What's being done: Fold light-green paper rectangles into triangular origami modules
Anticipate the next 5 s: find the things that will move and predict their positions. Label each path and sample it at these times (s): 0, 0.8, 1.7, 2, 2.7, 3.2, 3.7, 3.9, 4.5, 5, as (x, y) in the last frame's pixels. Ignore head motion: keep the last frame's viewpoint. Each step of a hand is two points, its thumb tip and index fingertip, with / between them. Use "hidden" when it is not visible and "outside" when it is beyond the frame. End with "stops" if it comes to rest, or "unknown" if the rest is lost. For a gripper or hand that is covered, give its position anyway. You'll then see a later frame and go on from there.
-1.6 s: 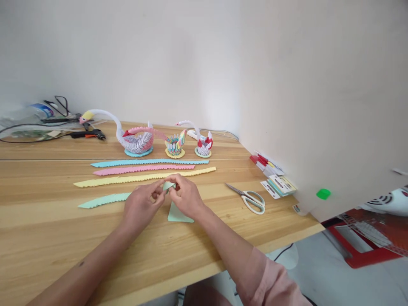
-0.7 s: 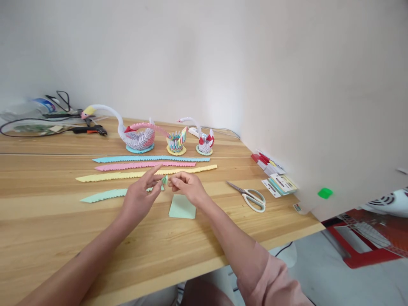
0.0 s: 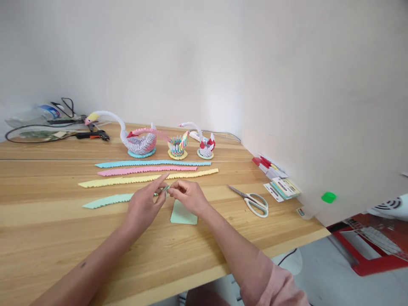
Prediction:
left hand: (163, 191)/(167, 173) (165, 191)/(169, 173) (167, 185)/(168, 187) (168, 187)/(167, 195) (170, 190)/(172, 186) (166, 188)/(165, 193) (167, 186)/(166, 197) (165, 184)/(164, 197) (165, 187)/(165, 193) (167, 190)/(167, 195)
right hand: (168, 190)/(169, 194) (172, 188)/(172, 198) (173, 192)/(177, 198) (173, 196)/(170, 189) (179, 187)/(172, 173) (170, 192)/(167, 177) (172, 184)/(171, 185) (171, 185)/(170, 186) (171, 185)/(171, 182) (171, 190)/(169, 185)

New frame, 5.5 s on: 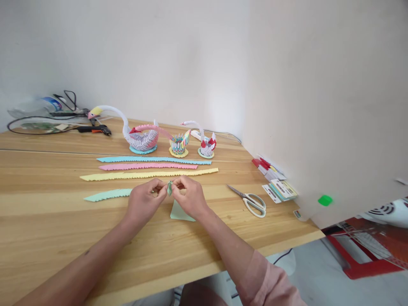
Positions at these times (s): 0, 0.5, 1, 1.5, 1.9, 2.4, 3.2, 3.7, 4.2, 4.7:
left hand: (167, 187)/(167, 191) (167, 185)/(169, 191) (166, 182)/(166, 189) (167, 180)/(167, 190) (171, 187)/(170, 189) (173, 188)/(171, 198) (171, 192)/(171, 201) (172, 190)/(168, 200) (173, 193)/(167, 202) (171, 188)/(164, 198)

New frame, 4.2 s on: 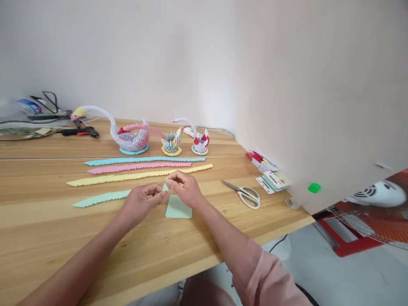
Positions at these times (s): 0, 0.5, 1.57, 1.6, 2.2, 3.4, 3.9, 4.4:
left hand: (166, 192)/(161, 201) (164, 188)/(158, 198) (161, 185)/(160, 195) (160, 185)/(160, 194) (161, 188)/(163, 186) (162, 185)/(162, 186) (159, 186)/(159, 192) (159, 183)/(161, 186)

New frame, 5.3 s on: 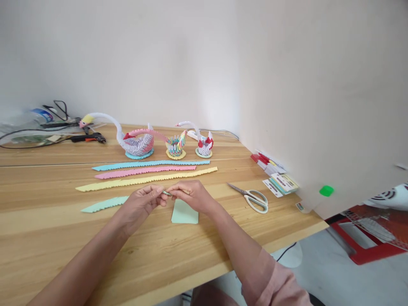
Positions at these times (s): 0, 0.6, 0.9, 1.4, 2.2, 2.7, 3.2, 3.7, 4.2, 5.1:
left hand: (163, 189)/(164, 194) (164, 189)/(165, 194) (165, 190)/(167, 193) (162, 187)/(165, 192) (162, 188)/(166, 190) (163, 191)/(166, 192) (166, 190)/(172, 191) (164, 188)/(168, 188) (164, 189)/(167, 189) (162, 189)/(164, 192)

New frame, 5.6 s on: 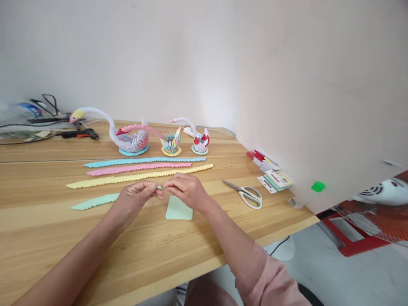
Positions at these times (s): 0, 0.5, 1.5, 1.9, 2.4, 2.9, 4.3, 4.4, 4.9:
light-green folded origami module: (160, 188) (161, 187) (170, 189) (165, 188) (165, 190) (162, 193) hidden hidden hidden
light-green strip of nested modules: (112, 198) (112, 198) (111, 198) (121, 197) (122, 197) (122, 198) (111, 197) (111, 196) (110, 200)
light-green paper rectangle: (179, 209) (179, 209) (179, 209) (179, 209) (179, 209) (179, 209) (178, 202) stops
left hand: (156, 186)/(158, 189) (158, 184)/(165, 184) (154, 191)/(155, 189) (151, 195)/(155, 193) (152, 193)/(155, 193) (155, 195)/(158, 196) (153, 193)/(153, 188) (156, 193)/(155, 188) (157, 193)/(154, 191)
right hand: (167, 188)/(163, 190) (168, 187)/(166, 190) (175, 186)/(174, 188) (173, 187)/(171, 191) (172, 189)/(170, 193) (168, 192)/(168, 196) (179, 203)/(173, 193) stops

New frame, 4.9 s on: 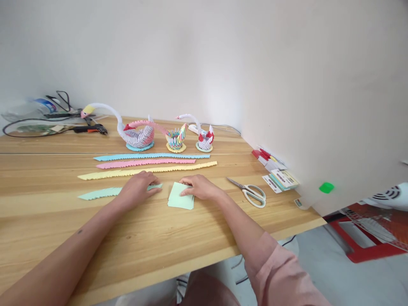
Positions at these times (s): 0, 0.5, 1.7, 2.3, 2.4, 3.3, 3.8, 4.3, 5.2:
light-green paper rectangle: (181, 195) (180, 190) (170, 179) (171, 177) (172, 177) (174, 181) (173, 182) (172, 187) (172, 187)
left hand: (161, 187)/(159, 186) (172, 187)/(172, 185) (166, 179)/(162, 185) (167, 179)/(166, 188) (166, 176)/(169, 184) (171, 184)/(172, 190) (170, 184)/(169, 193) (175, 185)/(173, 195) (176, 188)/(172, 197)
right hand: (181, 195)/(178, 189) (180, 193)/(175, 185) (185, 176)/(175, 177) (180, 176)/(182, 178) (180, 174)/(184, 177) (180, 175)/(180, 176) (180, 175)/(181, 177) (178, 178)/(178, 182) (177, 180)/(179, 183)

